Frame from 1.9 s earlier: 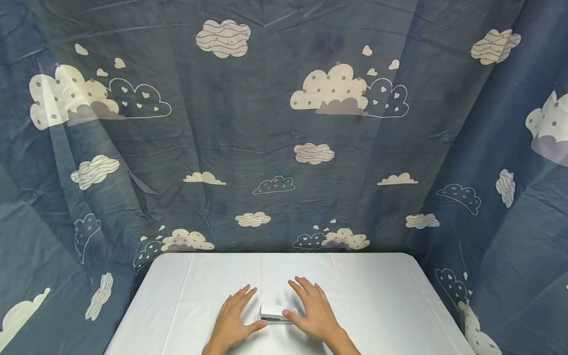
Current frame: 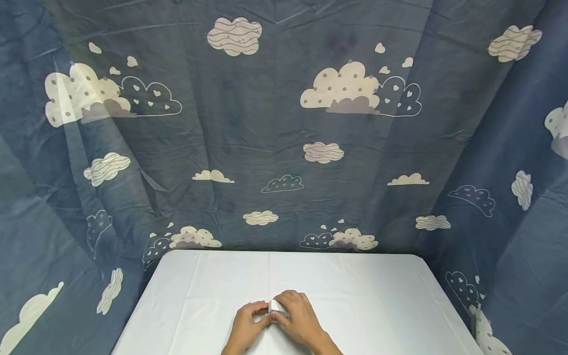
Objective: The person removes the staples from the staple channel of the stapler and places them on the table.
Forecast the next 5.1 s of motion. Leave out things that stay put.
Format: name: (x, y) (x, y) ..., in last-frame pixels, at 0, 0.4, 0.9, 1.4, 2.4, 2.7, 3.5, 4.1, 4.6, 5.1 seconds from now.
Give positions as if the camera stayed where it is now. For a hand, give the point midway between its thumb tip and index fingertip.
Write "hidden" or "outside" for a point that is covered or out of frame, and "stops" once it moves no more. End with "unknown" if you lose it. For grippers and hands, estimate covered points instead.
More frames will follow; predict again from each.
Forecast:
white stapler: (276, 309) (281, 311) (292, 313) (298, 313) (304, 315) (303, 315) (297, 315) stops
right hand: (281, 304) (291, 298) (308, 296) (325, 296) (342, 307) (342, 304) (314, 307) (303, 315) stops

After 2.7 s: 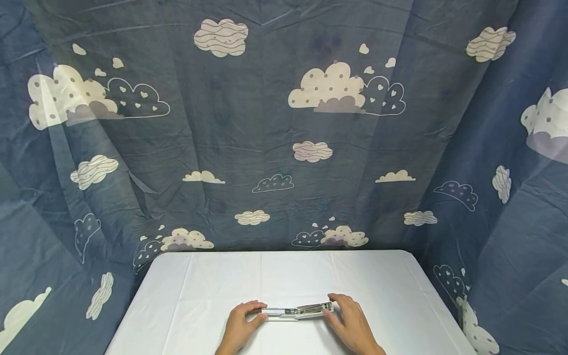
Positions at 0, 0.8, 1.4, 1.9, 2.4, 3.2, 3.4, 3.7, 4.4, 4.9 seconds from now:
silver strip of staples: (280, 311) (280, 311) (280, 311) (280, 311) (280, 311) (279, 310) (279, 310) (279, 310) (289, 306) (303, 299)
right hand: (333, 300) (306, 303) (295, 312) (294, 311) (294, 312) (289, 308) (289, 308) (290, 308) (300, 304) (313, 298)

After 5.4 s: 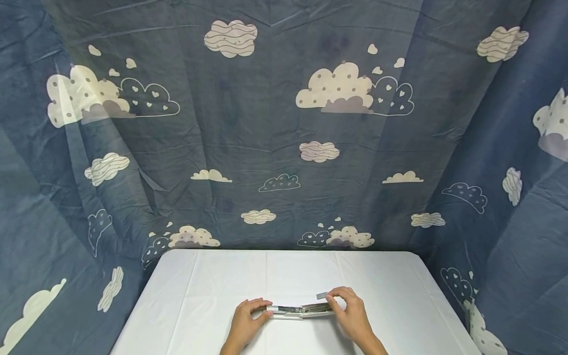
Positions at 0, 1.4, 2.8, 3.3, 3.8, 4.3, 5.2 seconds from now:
silver strip of staples: (322, 295) (350, 311) stops
right hand: (334, 295) (362, 308) (367, 313) (376, 310) (360, 293) (331, 291) (300, 295)

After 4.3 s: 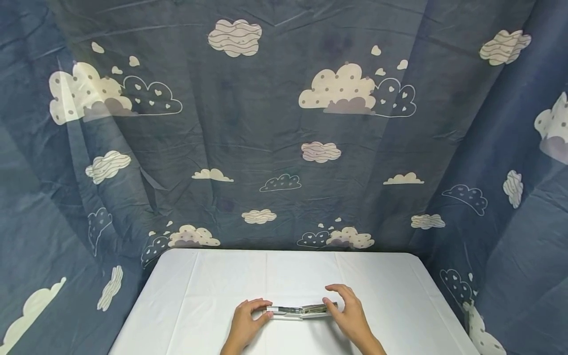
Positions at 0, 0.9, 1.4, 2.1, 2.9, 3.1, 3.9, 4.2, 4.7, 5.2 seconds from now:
white stapler: (301, 312) (291, 311) (319, 310) (319, 310) (319, 309) (319, 308) (295, 310) (291, 310) (301, 311) (301, 310)
silver strip of staples: (273, 309) (273, 309) (273, 309) (274, 310) (274, 309) (274, 309) (280, 307) (289, 303) (315, 293) (349, 288)
right hand: (332, 291) (301, 296) (287, 305) (286, 309) (284, 307) (284, 308) (292, 306) (301, 302) (328, 292) (361, 286)

